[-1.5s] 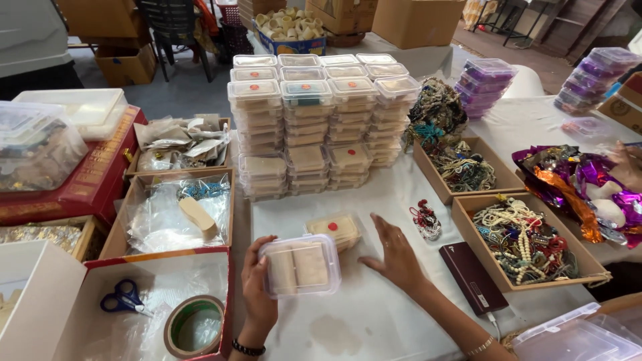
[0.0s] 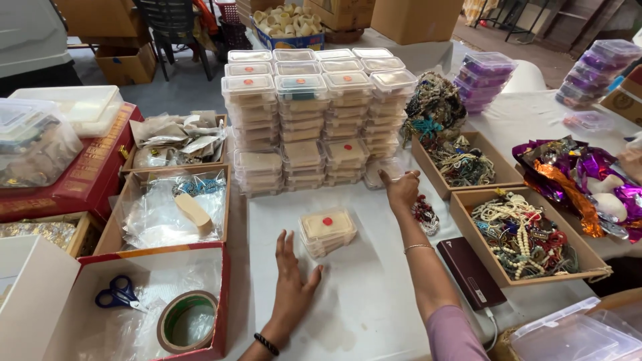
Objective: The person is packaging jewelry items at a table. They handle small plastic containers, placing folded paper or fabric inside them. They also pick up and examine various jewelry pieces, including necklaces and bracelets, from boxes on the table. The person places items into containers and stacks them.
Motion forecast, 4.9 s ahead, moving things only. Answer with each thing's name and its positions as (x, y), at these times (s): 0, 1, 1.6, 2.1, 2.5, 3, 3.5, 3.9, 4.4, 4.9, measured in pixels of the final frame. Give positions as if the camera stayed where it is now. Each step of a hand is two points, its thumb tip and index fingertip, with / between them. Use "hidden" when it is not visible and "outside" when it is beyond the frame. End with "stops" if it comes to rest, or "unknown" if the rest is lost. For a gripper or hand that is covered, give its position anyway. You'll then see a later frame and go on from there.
beige packet with red sticker: (327, 224) (271, 160) (256, 149) stops
beige packet with red sticker: hidden (322, 231) (322, 231) (311, 174) (299, 149) (301, 206) (302, 189) (301, 146) stops
beige packet with red sticker: hidden hidden hidden (321, 235) (321, 235) (321, 235) (321, 235) (321, 235) (321, 235) (333, 161)
left hand: (319, 269)/(289, 233) (326, 255)/(298, 216) (323, 257)/(288, 209) (323, 256)/(289, 211) (325, 259)/(294, 212) (323, 257)/(295, 213) (324, 260)/(301, 217) (324, 260)/(301, 217) (318, 253)/(295, 214) (305, 242)/(283, 212)
right hand: (376, 172)/(410, 174) (278, 179)/(255, 149) (272, 183)/(255, 159) (321, 196)/(293, 153) (315, 186)/(297, 170) (306, 203)/(287, 183) (310, 195)/(303, 178) (311, 162)/(296, 144) (302, 208)/(288, 181) (348, 184)/(336, 165)

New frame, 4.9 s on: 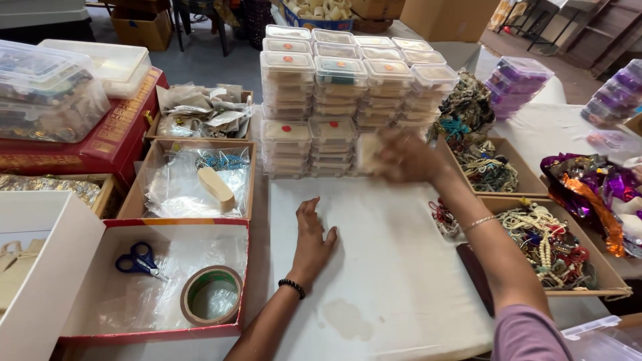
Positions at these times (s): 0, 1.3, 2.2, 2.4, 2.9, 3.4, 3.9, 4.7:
beige packet with red sticker: (374, 152) (394, 132) stops
teal necklace with blue cord: hidden hidden hidden hidden hidden (530, 189) (379, 209) (354, 213)
pale yellow cord: hidden hidden hidden hidden hidden (536, 210) (378, 245) (426, 188)
left hand: (335, 230)/(317, 197) (250, 114)/(262, 118) (368, 233)/(367, 228) (366, 232)/(366, 227) (364, 231)/(365, 227) (363, 231)/(364, 226) (370, 231)/(365, 213) (325, 206)/(325, 199)
right hand: (381, 178)/(372, 157) (412, 123)/(392, 131) (513, 254)/(512, 230) (525, 228)/(526, 216) (520, 243)/(516, 231) (557, 179)/(559, 173) (407, 200)/(395, 186) (447, 196)/(445, 177)

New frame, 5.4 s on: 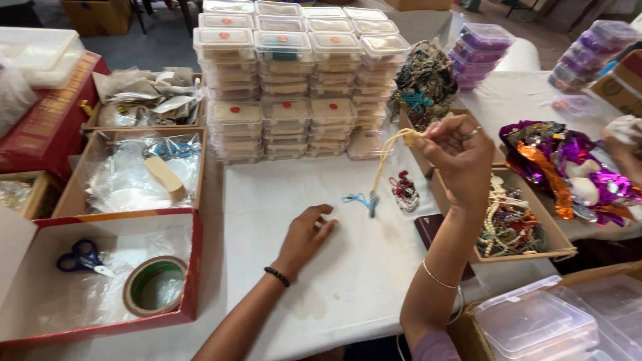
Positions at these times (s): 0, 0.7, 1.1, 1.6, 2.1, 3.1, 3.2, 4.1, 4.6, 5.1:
teal necklace with blue cord: (363, 202) (325, 205) (303, 196) (299, 205) (296, 214) (295, 213) (253, 194) (294, 203) (264, 205) (299, 209)
pale yellow cord: (388, 150) (387, 156) (439, 145) hidden hidden hidden hidden hidden hidden hidden
left hand: (331, 222)/(330, 210) (312, 205)/(312, 206) (278, 191)/(278, 191) (267, 189)/(267, 182) (291, 214)/(297, 183) (287, 213)/(290, 206) (294, 218)/(296, 213) (287, 201)/(291, 205) (296, 204)/(300, 209) (290, 200)/(292, 205)
right hand: (421, 140)/(435, 131) (432, 128)/(439, 126) (490, 136)/(495, 137) (539, 157)/(548, 152) (314, 208)/(309, 190) (312, 219)/(312, 214) (307, 221)/(308, 214) (331, 194)/(323, 194) (303, 211)/(304, 200) (337, 178)/(332, 191)

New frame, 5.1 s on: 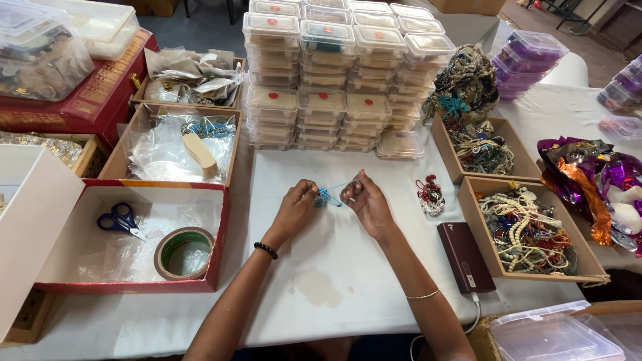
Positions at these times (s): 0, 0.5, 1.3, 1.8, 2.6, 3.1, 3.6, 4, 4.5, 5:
teal necklace with blue cord: (323, 198) (322, 207) (334, 205) (320, 201) (326, 199) (323, 200) (281, 198) (328, 202) (278, 197) (279, 197)
left hand: (315, 188)/(316, 193) (325, 190)/(329, 193) (325, 195)/(326, 188) (313, 184)/(316, 182) (308, 188)/(310, 185) (306, 200)/(311, 198) (328, 206)/(326, 202) (320, 205)/(322, 200) (323, 204)/(322, 203) (326, 207)/(326, 203)
right hand: (364, 172)/(358, 184) (338, 191)/(339, 175) (341, 200)/(336, 193) (390, 170)/(386, 170) (345, 192)/(340, 186) (333, 208)/(338, 204) (336, 200)/(335, 200) (352, 188)/(355, 189) (331, 201)/(332, 196) (335, 209)/(336, 201)

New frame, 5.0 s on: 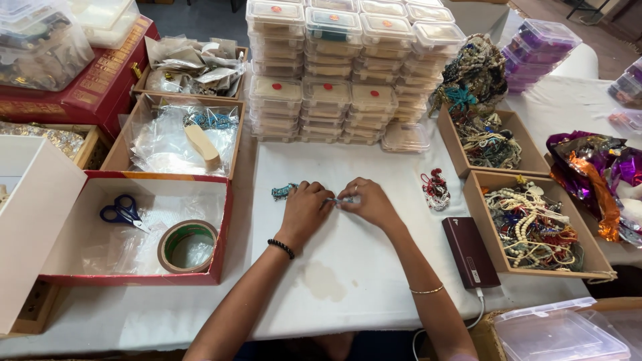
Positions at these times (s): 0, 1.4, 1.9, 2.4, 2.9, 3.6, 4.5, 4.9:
teal necklace with blue cord: (284, 192) (330, 187) (326, 187) (321, 204) (317, 180) (318, 189) (281, 184) (283, 183)
left hand: (331, 202)/(331, 198) (322, 190)/(326, 194) (312, 189)/(313, 178) (307, 188)/(303, 178) (302, 172)/(297, 164) (287, 182)/(276, 159) (326, 191)/(328, 182) (330, 190)/(323, 189)
right hand: (340, 204)/(341, 196) (369, 167)/(363, 166) (337, 188)/(337, 183) (386, 171)/(379, 174) (348, 193)/(347, 187) (359, 195)/(358, 189) (343, 189)/(342, 187) (342, 187)/(340, 185)

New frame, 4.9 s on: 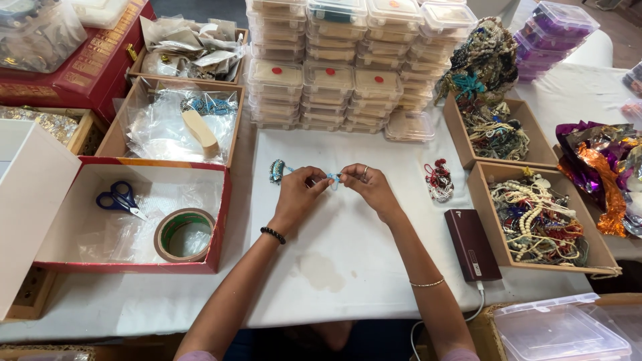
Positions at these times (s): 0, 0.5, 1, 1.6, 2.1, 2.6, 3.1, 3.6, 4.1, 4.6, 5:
teal necklace with blue cord: (283, 172) (323, 176) (323, 181) (325, 177) (327, 173) (322, 181) (323, 184) (315, 185) (319, 183) (326, 181) (327, 184)
left hand: (331, 181)/(324, 179) (315, 169)/(318, 171) (319, 177)/(322, 180) (307, 167)/(310, 173) (313, 170)/(314, 172) (303, 177)/(299, 167) (295, 186)/(310, 171) (303, 183)/(310, 176) (310, 183)/(314, 176) (314, 171)/(318, 170) (313, 165)/(322, 171)
right hand: (343, 177)/(341, 175) (340, 175)/(335, 178) (331, 181)/(330, 177) (351, 167)/(342, 173) (344, 170)/(350, 168) (360, 164)/(362, 156) (363, 170)/(363, 160) (319, 195)/(318, 188) (328, 182)/(327, 184) (349, 168)/(347, 167) (338, 179)/(337, 172)

